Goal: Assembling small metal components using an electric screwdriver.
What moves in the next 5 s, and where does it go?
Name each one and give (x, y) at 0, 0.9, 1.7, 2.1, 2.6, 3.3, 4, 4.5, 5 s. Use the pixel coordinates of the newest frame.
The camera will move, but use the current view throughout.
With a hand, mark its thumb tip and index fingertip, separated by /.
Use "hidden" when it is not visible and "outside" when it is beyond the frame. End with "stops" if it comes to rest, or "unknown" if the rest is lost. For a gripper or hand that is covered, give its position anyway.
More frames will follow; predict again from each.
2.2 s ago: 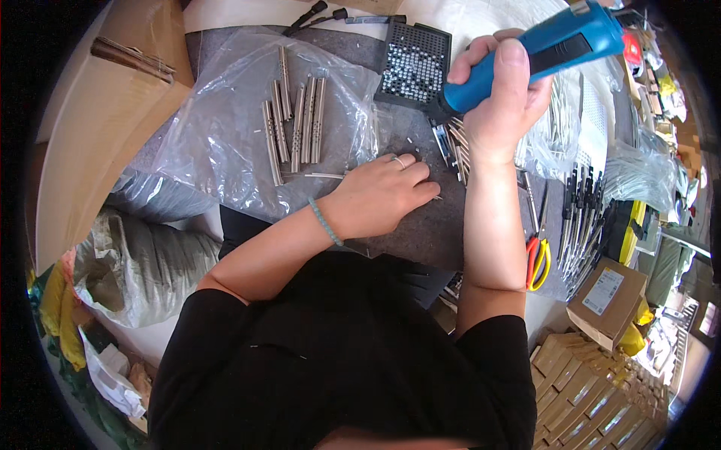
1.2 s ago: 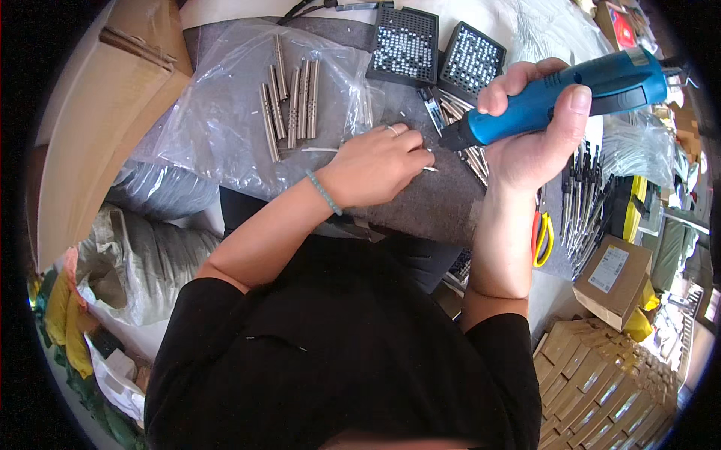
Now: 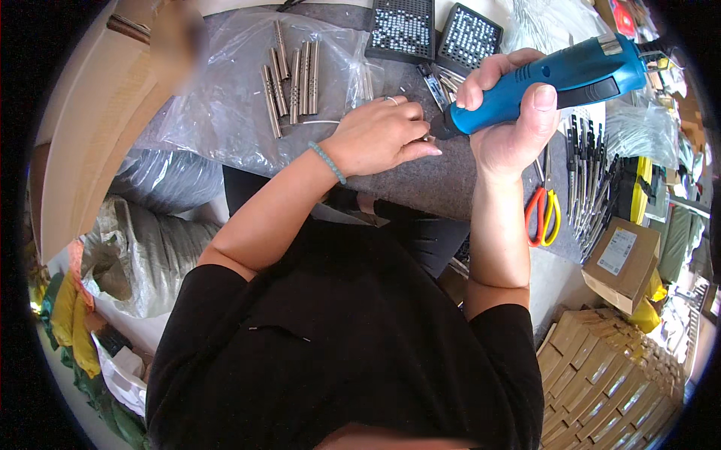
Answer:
blue electric screwdriver: (543, 88) (543, 88) (548, 91) (539, 96) (530, 90) (524, 85) (577, 38) (556, 23) (571, 27)
left hand: (433, 151)/(415, 138) (428, 148)/(416, 138) (426, 150)/(420, 141) (418, 147)/(423, 135) stops
right hand: (539, 91)/(514, 53) (540, 96)/(515, 56) (541, 97)/(517, 61) (524, 103)/(511, 68) (515, 102)/(491, 65) (517, 117)/(475, 62) (584, 22)/(567, 23) (549, 8)/(547, 13) (573, 15)/(552, 8)

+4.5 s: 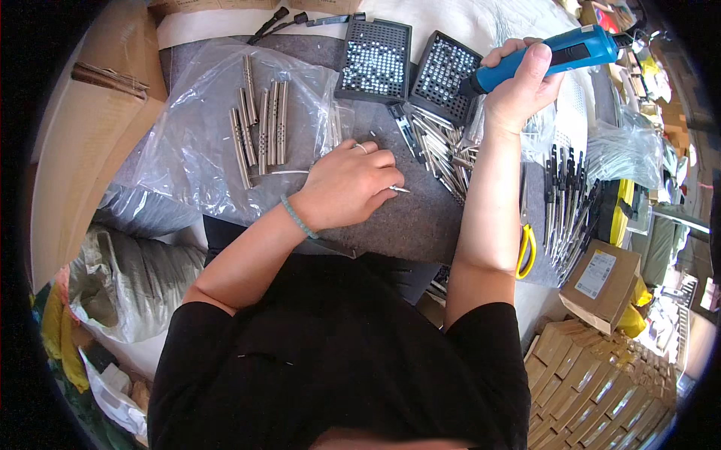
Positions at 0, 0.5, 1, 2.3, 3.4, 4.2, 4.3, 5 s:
blue electric screwdriver: (543, 60) (560, 68) (534, 144) (502, 138) hidden (504, 149) (502, 149) (524, 94)
silver metal tube assembly with thin rods: (347, 179) (345, 177) (346, 161) (342, 161) (341, 161) (343, 161) (343, 162) (344, 156)
left hand: (390, 194)/(394, 186) (390, 192)/(394, 183) (390, 177)/(391, 166) (389, 174)/(386, 164) stops
right hand: (537, 45)/(533, 47) (564, 56)/(540, 43) (541, 148)/(508, 102) (496, 173)/(458, 98) unknown

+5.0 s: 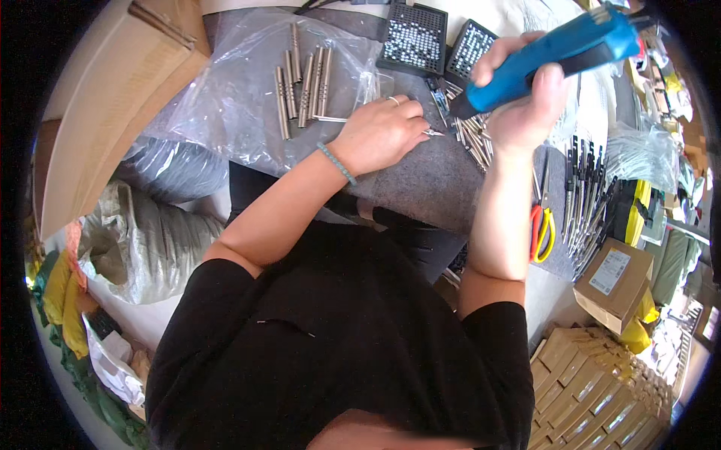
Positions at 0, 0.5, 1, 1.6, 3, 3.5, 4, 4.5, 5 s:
blue electric screwdriver: (545, 61) outside outside stops
silver metal tube assembly with thin rods: (381, 125) (388, 123) (387, 127) (424, 92) (449, 91) (397, 131) (424, 164) (421, 163) (417, 166)
black plastic sleeve: hidden (330, 0) outside (330, 102) (380, 113) (381, 118) (352, 92) (341, 81) (351, 91)
left hand: (419, 141)/(421, 129) (290, 84)/(287, 81) (325, 6)/(318, 5) (378, 116)/(380, 107) (358, 120)/(367, 95) (373, 110)/(392, 111) (339, 88)/(361, 90) (333, 82)/(357, 79) (349, 99)/(366, 93)

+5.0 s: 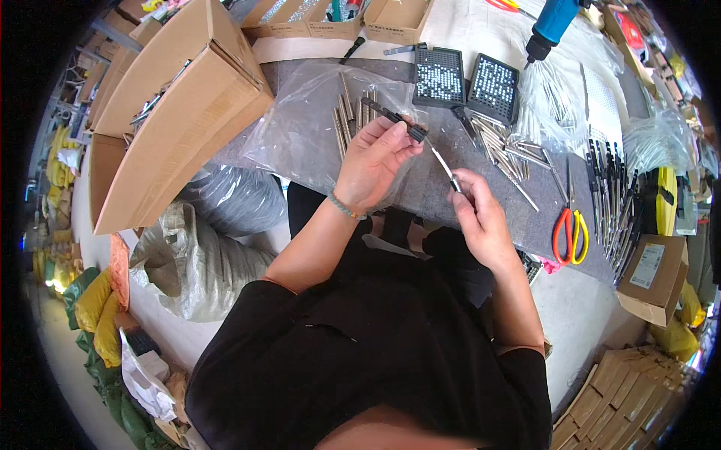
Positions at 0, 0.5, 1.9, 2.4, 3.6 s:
silver metal tube assembly with thin rods: (453, 180) (449, 171) (434, 164) (434, 164) hidden
black plastic sleeve: (395, 118) (418, 140) (414, 141) (412, 141) hidden
left hand: (393, 128)/(405, 123) (422, 159)/(434, 148) (427, 169)/(443, 161) (427, 169)/(442, 159) (446, 198)/(457, 178)
right hand: (454, 198)/(453, 174) (451, 186)/(449, 171) (438, 181)/(437, 174) (435, 182)/(445, 171) (523, 199)/(526, 205)

